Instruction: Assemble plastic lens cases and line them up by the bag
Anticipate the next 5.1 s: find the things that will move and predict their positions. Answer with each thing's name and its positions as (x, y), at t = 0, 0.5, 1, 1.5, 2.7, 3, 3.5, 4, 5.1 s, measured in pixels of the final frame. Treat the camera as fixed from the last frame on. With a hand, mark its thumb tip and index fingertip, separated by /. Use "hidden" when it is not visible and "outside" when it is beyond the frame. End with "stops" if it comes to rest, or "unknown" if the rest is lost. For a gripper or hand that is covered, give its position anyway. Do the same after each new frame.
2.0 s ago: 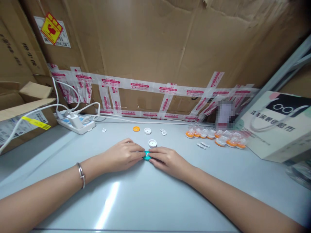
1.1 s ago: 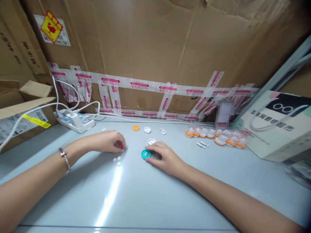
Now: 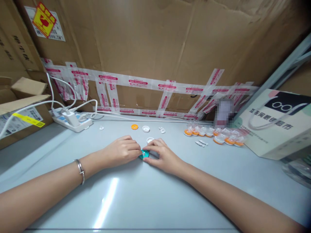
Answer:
white round lid housing: (150, 140) (150, 140) (150, 140) (150, 140) (150, 140) (150, 140) (150, 140) (148, 141) (143, 150)
small white gear: (117, 157) (117, 157) (118, 158) (142, 147) (144, 155) (144, 155) (144, 153) (142, 155) hidden
left hand: (140, 154)/(141, 156) (132, 150)/(134, 152) (118, 156)/(119, 157) (140, 148)/(141, 149) (142, 156)/(145, 150) (143, 157)/(145, 150) (141, 157)/(144, 149) (137, 141)/(143, 137) (140, 154)/(137, 153)
right hand: (144, 160)/(141, 152) (145, 160)/(140, 151) (151, 146)/(148, 141) (150, 148)/(147, 145) (148, 155)/(146, 156) (149, 157)/(145, 157) (153, 142)/(151, 134) (148, 138)/(148, 135) (142, 152)/(149, 141)

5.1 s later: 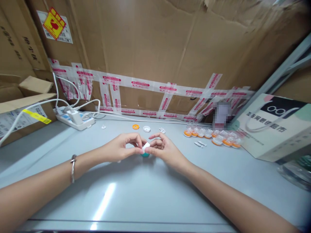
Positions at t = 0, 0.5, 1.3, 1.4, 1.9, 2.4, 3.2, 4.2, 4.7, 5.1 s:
teal round cap: (145, 155) (146, 153) (147, 153) (147, 153) (148, 154) (149, 152) (150, 148) (156, 141) (155, 143) (149, 154)
white round lid housing: (146, 148) (142, 146) (145, 148) (146, 149) (147, 152) (147, 151) (148, 144) (153, 142) (153, 143) (146, 150)
left hand: (144, 150)/(141, 149) (141, 151)/(147, 143) (142, 151)/(150, 147) (142, 151)/(152, 148) (144, 155)/(156, 153) (146, 154)/(153, 150) (147, 149)/(151, 147) (149, 149)/(153, 137) (146, 149)/(153, 142) (144, 156)/(149, 150)
right hand: (146, 149)/(151, 138) (145, 160)/(146, 149) (146, 158)/(147, 150) (146, 158)/(147, 150) (146, 157)/(147, 151) (145, 160)/(147, 151) (156, 139)/(155, 133) (156, 142)/(153, 142) (157, 141)/(151, 143) (173, 134)/(169, 135)

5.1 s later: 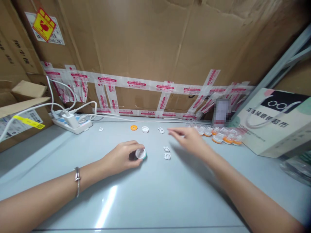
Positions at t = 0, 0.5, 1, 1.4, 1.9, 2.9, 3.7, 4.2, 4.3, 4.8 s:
white lens holder stem: (198, 143) (197, 141) (165, 132) (157, 136) (145, 149) (138, 141) (146, 147) (146, 145) (146, 146) (147, 147)
white lens basket cover: (162, 131) (162, 131) (162, 131) (162, 131) (162, 131) (158, 137) (149, 141) (151, 144) (149, 146) (149, 147)
left hand: (140, 158)/(146, 152) (142, 161)/(148, 148) (117, 125)/(118, 126) (125, 142)/(128, 140) (144, 156)/(152, 143) (141, 150)/(142, 140) (145, 154)/(151, 144) (144, 151)/(149, 139) (146, 153)/(150, 140) (148, 155)/(150, 141)
right hand: (170, 135)/(167, 135) (200, 143)/(200, 144) (163, 132)/(164, 135) (155, 139)/(154, 142) (146, 151)/(147, 157) (161, 138)/(158, 139) (151, 140)/(152, 134) (153, 140)/(154, 134) (151, 141)/(153, 135) (150, 143)/(150, 139)

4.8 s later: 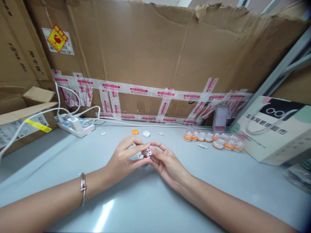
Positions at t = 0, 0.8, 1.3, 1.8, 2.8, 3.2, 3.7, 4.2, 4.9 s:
white lens holder stem: (148, 152) (148, 154) (147, 154) (137, 143) (135, 142) (137, 143) stops
white lens basket cover: (150, 152) (148, 155) (147, 154) (136, 144) (132, 140) hidden hidden hidden hidden
white lens basket cover: (161, 134) (161, 134) (161, 134) (161, 134) (141, 140) (140, 143) stops
left hand: (149, 159)/(151, 146) (150, 160)/(151, 147) (146, 160)/(151, 146) (137, 150)/(139, 140) (134, 149)/(138, 137) (137, 150)/(141, 139) stops
right hand: (151, 148)/(151, 144) (149, 151)/(150, 145) (148, 152)/(145, 142) (166, 134)/(166, 132) (144, 139)/(142, 134) (140, 141)/(139, 139) (138, 144)/(139, 141) (141, 143)/(144, 137) (141, 145)/(142, 137)

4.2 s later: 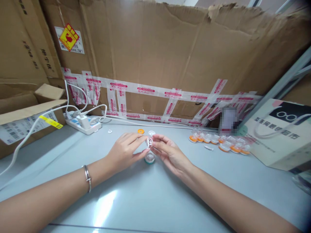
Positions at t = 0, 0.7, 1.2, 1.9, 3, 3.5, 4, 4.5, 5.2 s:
white round lid housing: (150, 157) (150, 157) (150, 157) (150, 157) (150, 157) (150, 157) (150, 157) (150, 157) (148, 150)
white lens holder stem: (149, 143) (149, 145) (149, 144) (154, 140) (153, 151) (151, 154) (151, 155) (151, 154) (149, 148)
left hand: (147, 149)/(149, 140) (148, 151)/(150, 141) (149, 151)/(151, 140) (150, 154)/(151, 135) (151, 164)/(150, 156) (151, 163)/(150, 156) (151, 164)/(150, 156) (152, 163)/(150, 156) (149, 156)/(151, 149)
right hand: (153, 142)/(155, 137) (153, 144)/(152, 137) (153, 145)/(153, 137) (157, 140)/(160, 135) (152, 149)/(152, 143) (152, 155)/(150, 152) (153, 156)/(149, 155) (154, 154)/(150, 148) (196, 127)/(195, 126)

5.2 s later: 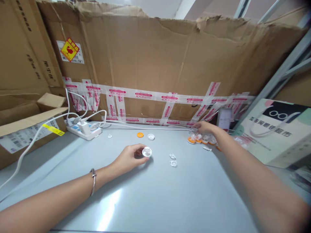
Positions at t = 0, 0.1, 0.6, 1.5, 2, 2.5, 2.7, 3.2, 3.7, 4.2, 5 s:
teal round cap: hidden hidden hidden (153, 155) (152, 158) (151, 157) (150, 154) (152, 158) (148, 148) stops
white round lid housing: (147, 153) (147, 152) (148, 147) (151, 150) (151, 153) (150, 153) (150, 150) (151, 154) (146, 146) stops
white lens holder stem: (147, 151) (148, 150) (149, 142) (152, 145) (151, 148) (152, 149) (150, 144) (152, 148) (145, 140) (144, 139) (144, 142)
clear plastic cup: (194, 128) (193, 128) (166, 124) (154, 141) (153, 145) (154, 147) (151, 142) (153, 146) (145, 139) (143, 138) (144, 141)
left hand: (148, 158)/(150, 152) (148, 157)/(150, 150) (150, 152)/(152, 143) (152, 153)/(159, 146) (152, 155)/(157, 154) (152, 154)/(157, 149) (149, 151)/(155, 149) (153, 157)/(156, 151) (148, 147)/(149, 142) (147, 145)/(149, 138) (147, 147)/(150, 141)
right hand: (193, 129)/(192, 128) (193, 127)/(193, 126) (173, 123)/(170, 119) (157, 142)/(150, 138) (156, 146)/(152, 144) (151, 142)/(155, 143) (155, 143)/(146, 135) (154, 148)/(152, 145) (152, 137)/(152, 137) (148, 146)/(145, 142) (150, 143)/(143, 146)

